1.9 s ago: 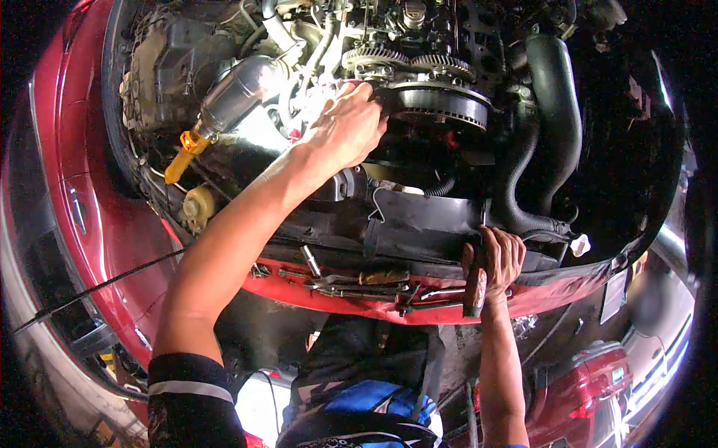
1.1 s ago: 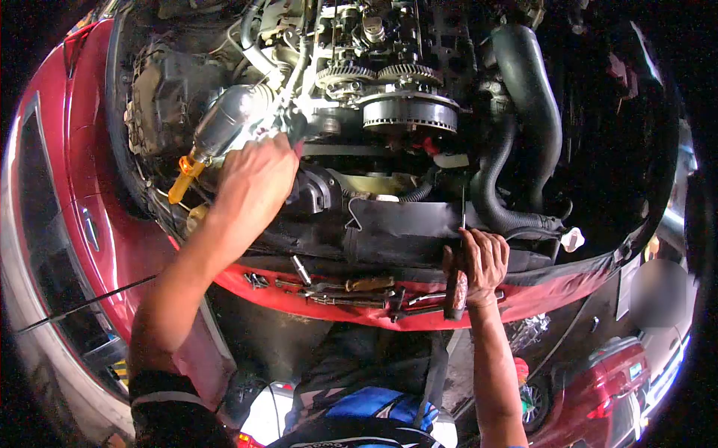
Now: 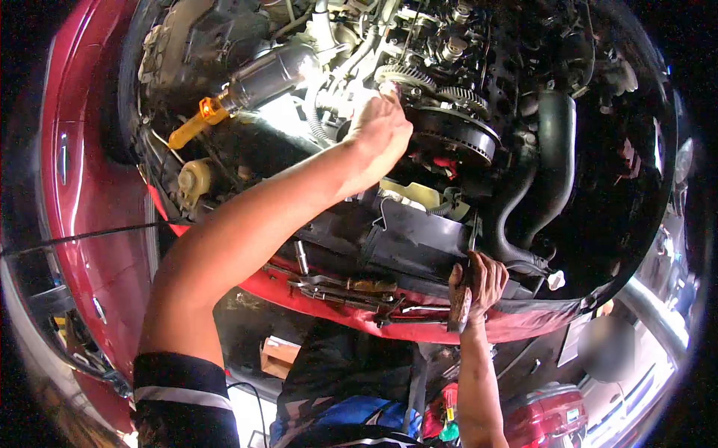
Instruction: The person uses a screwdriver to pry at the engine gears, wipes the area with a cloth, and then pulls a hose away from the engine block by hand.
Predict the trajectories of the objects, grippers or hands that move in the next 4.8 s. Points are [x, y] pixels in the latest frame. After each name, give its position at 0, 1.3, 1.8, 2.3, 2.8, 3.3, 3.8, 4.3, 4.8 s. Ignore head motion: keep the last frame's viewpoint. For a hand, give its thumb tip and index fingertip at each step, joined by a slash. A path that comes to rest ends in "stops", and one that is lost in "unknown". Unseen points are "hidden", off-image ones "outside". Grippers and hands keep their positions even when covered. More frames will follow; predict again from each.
black and maroon cloth: [365, 112] [330, 227] [430, 219] [484, 79] outside outside outside outside outside
long screwdriver with reddish handle: [466, 282] [404, 280] [390, 279] stops
left hand: [380, 136]/[375, 127] [313, 240]/[300, 220] [348, 221]/[357, 189] [228, 9]/outside stops
right hand: [461, 262]/[475, 251] [403, 307]/[367, 283] [433, 253]/[439, 207] [512, 141]/[505, 96] outside outside outside outside outside

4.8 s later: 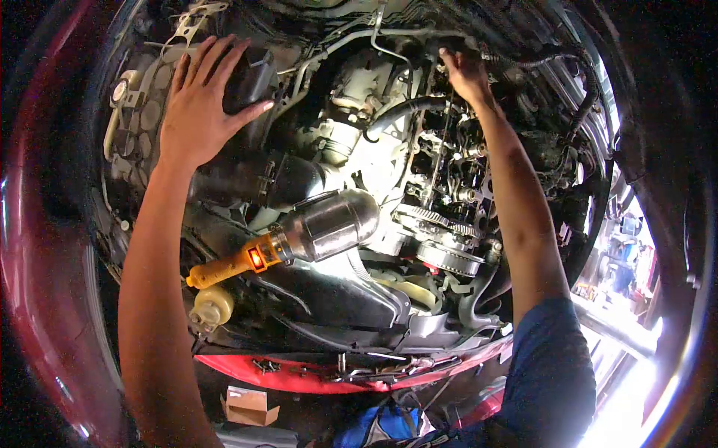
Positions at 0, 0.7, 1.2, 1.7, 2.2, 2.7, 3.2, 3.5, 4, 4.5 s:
black and maroon cloth: [458, 49] [453, 55] [469, 56] [456, 61] [459, 68] [455, 71] [453, 72] [455, 74] [454, 83] [462, 74]
right hand: [430, 55]/[440, 58] [431, 71]/[433, 61] [442, 60]/[450, 55] [423, 82]/[439, 80] [427, 82]/[445, 91] [423, 79]/[438, 86] [422, 81]/[435, 83] [427, 78]/[443, 84] [426, 92]/[439, 94] [440, 72]/[446, 75]

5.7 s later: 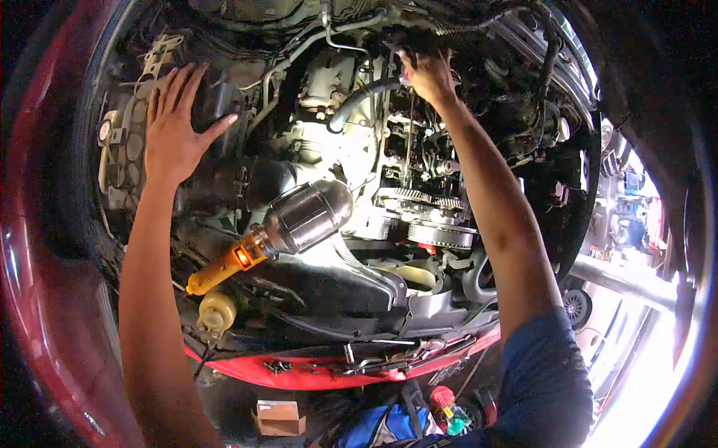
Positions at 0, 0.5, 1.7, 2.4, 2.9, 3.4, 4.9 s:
black and maroon cloth: [417, 50] [402, 95] [398, 129] [397, 127] [398, 137] [395, 182] [373, 223]
right hand: [396, 53]/[405, 59] [382, 109]/[401, 108] [391, 141]/[399, 144] [387, 150]/[391, 142] [387, 156]/[398, 158] [378, 203]/[376, 195] [361, 225]/[360, 220]

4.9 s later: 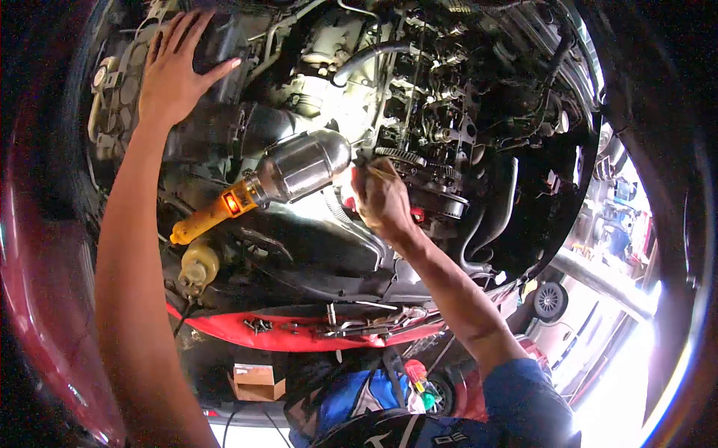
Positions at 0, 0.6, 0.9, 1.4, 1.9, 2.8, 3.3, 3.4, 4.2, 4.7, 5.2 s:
black and maroon cloth: [368, 179] [380, 165] [460, 210] [508, 273] [470, 279] [473, 73] [422, 4] [421, 2] [425, 4] [439, 14] [450, 13]
right hand: [355, 180]/[355, 176] [366, 189]/[365, 178] [501, 220]/[482, 197] [534, 305]/[531, 279] [501, 285]/[489, 262] [477, 88]/[480, 73] [400, 15]/[408, 12] [398, 13]/[403, 9] [412, 5]/[416, 10] [426, 8]/[422, 8] [445, 7]/[444, 2]

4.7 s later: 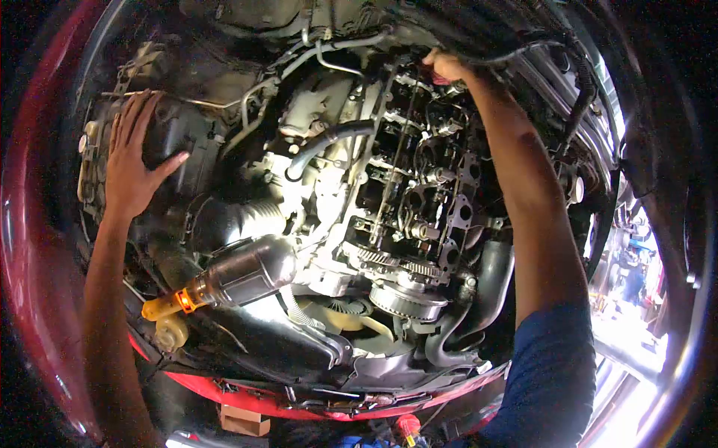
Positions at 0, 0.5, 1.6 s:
black and maroon cloth: [439, 67] [452, 65] [482, 86]
right hand: [424, 60]/[421, 61] [445, 58]/[446, 51] [467, 91]/[472, 86]

